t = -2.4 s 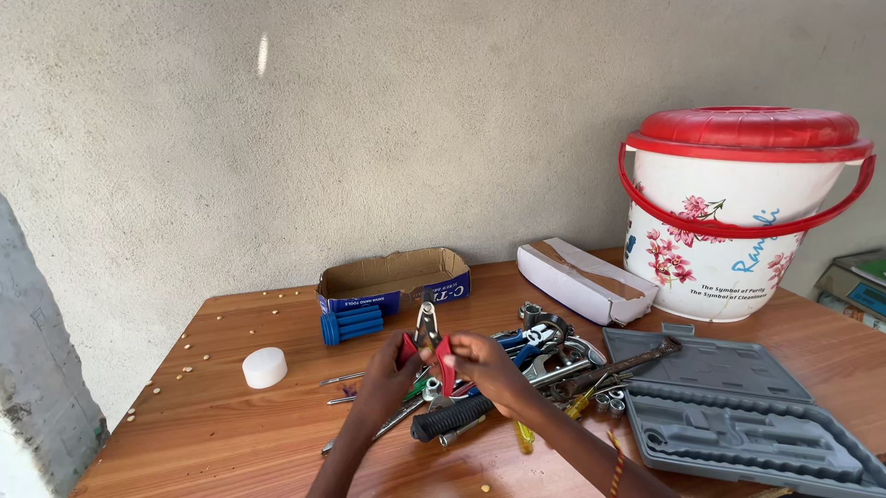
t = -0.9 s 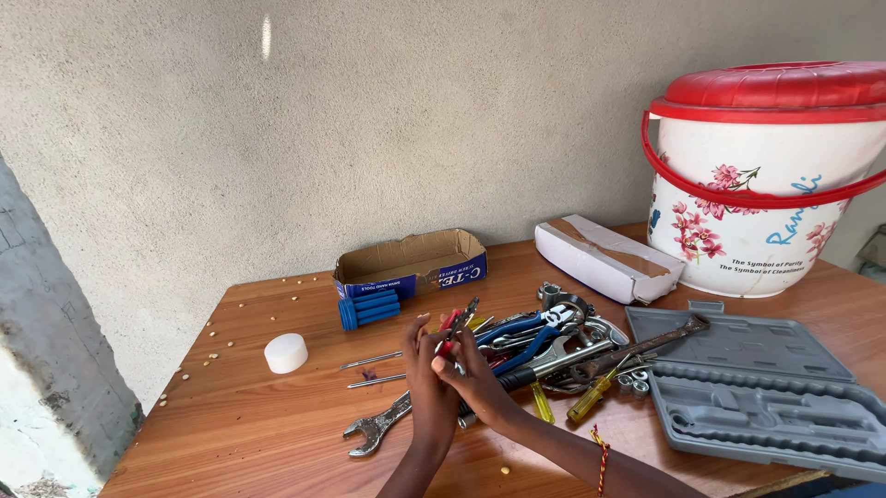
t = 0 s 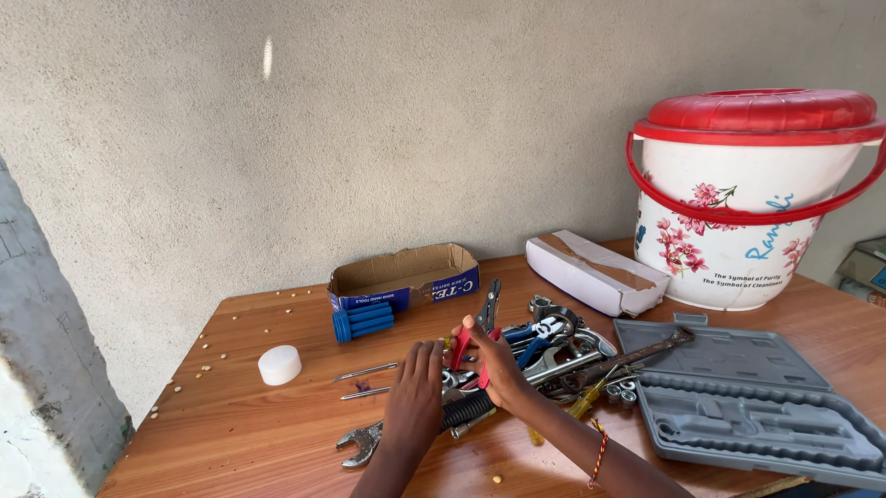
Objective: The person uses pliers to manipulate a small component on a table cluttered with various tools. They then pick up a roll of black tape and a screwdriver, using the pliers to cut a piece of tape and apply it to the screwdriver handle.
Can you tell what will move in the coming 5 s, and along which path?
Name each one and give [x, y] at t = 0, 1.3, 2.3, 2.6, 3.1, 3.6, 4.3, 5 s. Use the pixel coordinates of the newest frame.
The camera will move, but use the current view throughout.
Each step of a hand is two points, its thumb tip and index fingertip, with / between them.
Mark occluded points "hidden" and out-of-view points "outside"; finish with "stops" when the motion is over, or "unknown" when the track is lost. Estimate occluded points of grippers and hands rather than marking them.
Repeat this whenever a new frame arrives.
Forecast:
red-handled cutting pliers: [483, 326] [458, 344] [485, 319] [497, 304] [504, 300] [498, 310] [495, 351] [471, 404]
small pale yellow kernel: [497, 479] [497, 479] [497, 479] [497, 479] [497, 479] [497, 479] [460, 441] [427, 407]
left hand: [429, 384]/[436, 340] [417, 374]/[419, 343] [352, 365]/[353, 345] [352, 373]/[345, 367] [346, 368]/[338, 374] [326, 355]/[321, 353] [479, 455]/[477, 447] [425, 407]/[423, 409]
right hand: [472, 322]/[459, 333] [446, 353]/[443, 365] [485, 313]/[478, 341] [480, 308]/[477, 313] [484, 304]/[507, 336] [472, 313]/[492, 316] [491, 362]/[498, 335] [481, 427]/[483, 366]

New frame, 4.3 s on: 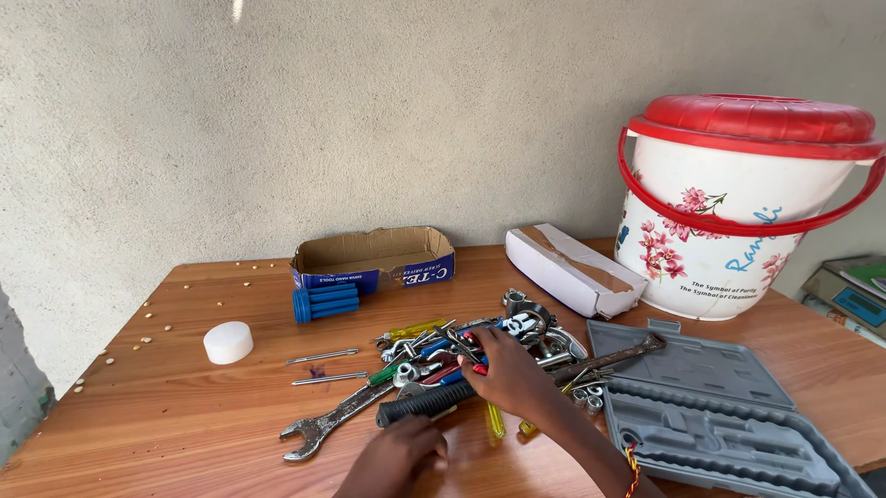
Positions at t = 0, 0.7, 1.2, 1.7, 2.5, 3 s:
red-handled cutting pliers: [468, 351] [436, 406] [418, 449] [398, 447] [399, 464] [404, 468]
small pale yellow kernel: [421, 443] [389, 405] [376, 473] [368, 469] [364, 479] [364, 481]
left hand: [440, 461]/[438, 453] [386, 405]/[384, 408] [364, 480]/[369, 461] [358, 475]/[363, 457] [361, 480]/[346, 468] [363, 481]/[345, 476]
right hand: [462, 363]/[473, 334] [445, 430]/[453, 366] [444, 464]/[429, 397] [423, 434]/[403, 385] [438, 461]/[417, 402] [441, 464]/[427, 409]

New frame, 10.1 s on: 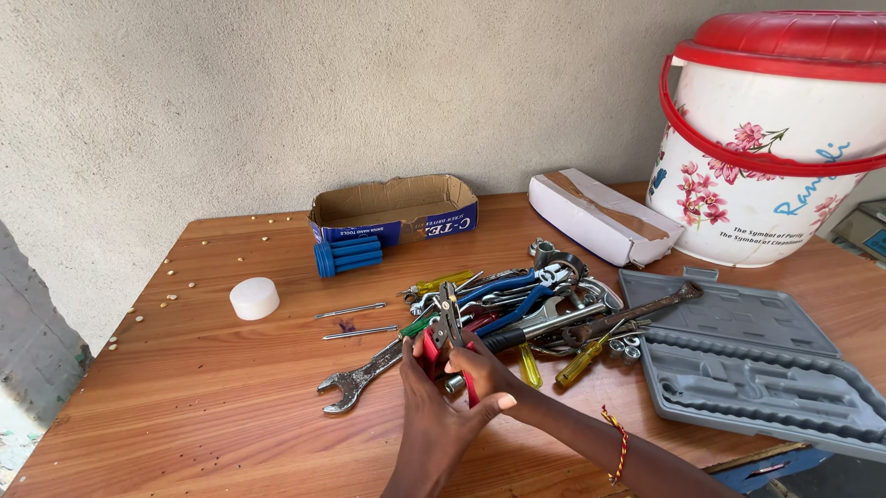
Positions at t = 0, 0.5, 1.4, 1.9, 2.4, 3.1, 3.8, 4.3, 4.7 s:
red-handled cutting pliers: [447, 333] [441, 335] [492, 296] [523, 282] [534, 283] [555, 262] [525, 268] [463, 338] [477, 322]
left hand: [507, 397]/[404, 338] [507, 400]/[402, 343] [436, 350]/[430, 348] [385, 321]/[376, 331] [333, 307]/[324, 325] [227, 323]/[211, 328] [287, 320]/[247, 282] [290, 319]/[259, 283] [285, 320]/[258, 285]
right hand: [448, 366]/[434, 363] [450, 380]/[433, 370] [489, 313]/[463, 315] [512, 302]/[500, 307] [521, 291]/[507, 296] [539, 279]/[531, 278] [512, 282]/[504, 281] [461, 354]/[464, 335] [473, 331]/[479, 309]

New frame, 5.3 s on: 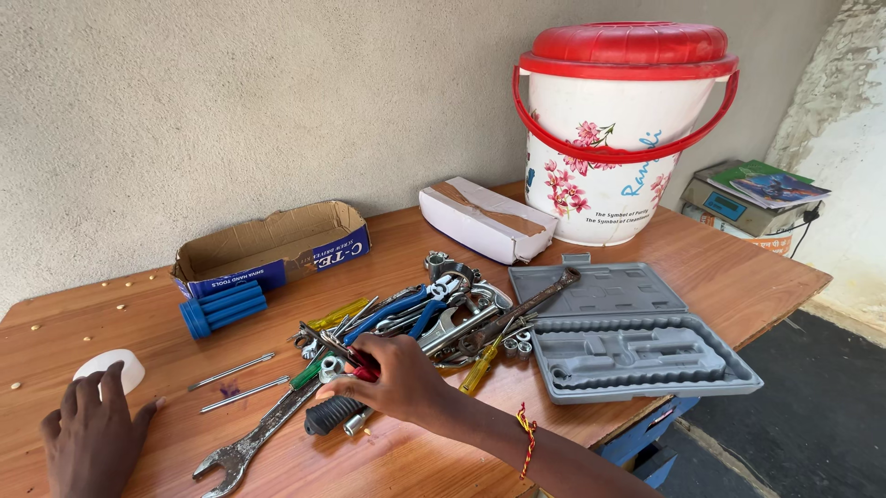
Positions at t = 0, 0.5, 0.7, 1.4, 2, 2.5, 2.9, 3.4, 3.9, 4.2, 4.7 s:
red-handled cutting pliers: [352, 358] [375, 334] [395, 308] [387, 323] [362, 356] [358, 370] [358, 368] [349, 377] stops
left hand: [157, 404]/[112, 367] [159, 401]/[115, 370] [148, 403]/[119, 369] [164, 359]/[149, 343] [288, 355]/[291, 350] [354, 395]/[357, 356] [350, 387]/[356, 358] [362, 395]/[364, 358] [370, 407]/[359, 346] [371, 401]/[359, 356] [362, 381]/[339, 357]
right hand: [329, 394]/[364, 372] [341, 345]/[356, 327] [384, 308]/[368, 328] [420, 284]/[374, 347] [391, 318]/[353, 389] [385, 330]/[349, 398] [386, 329]/[341, 393] [375, 336]/[337, 366] [374, 340]/[332, 354] [374, 342]/[333, 363] [371, 345]/[341, 390]

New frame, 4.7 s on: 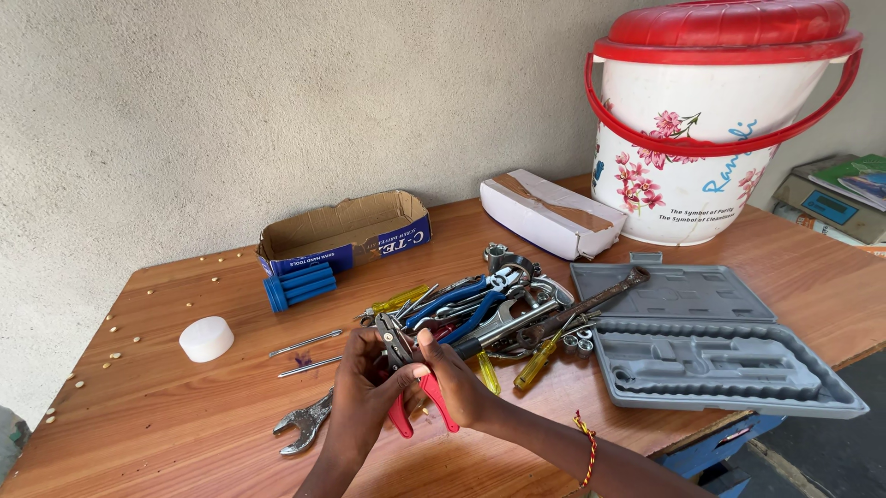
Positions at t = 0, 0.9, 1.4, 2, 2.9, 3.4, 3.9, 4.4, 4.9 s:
red-handled cutting pliers: [407, 361] [406, 362] [403, 365] [404, 361] [405, 360] [396, 353] [394, 349] [395, 353] [396, 341]
left hand: [419, 367]/[398, 342] [414, 369]/[405, 345] [413, 374]/[400, 357] [413, 372]/[403, 353] [415, 372]/[404, 356] [402, 355]/[394, 341] [410, 375]/[390, 321] [427, 385]/[418, 359] [387, 357]/[375, 357]
right hand: [429, 333]/[398, 374] [428, 331]/[388, 360] [424, 336]/[386, 367] [430, 334]/[392, 363] [433, 336]/[393, 354] [394, 390]/[392, 380] [400, 377]/[400, 322] [410, 364]/[411, 309] [402, 359]/[404, 334]

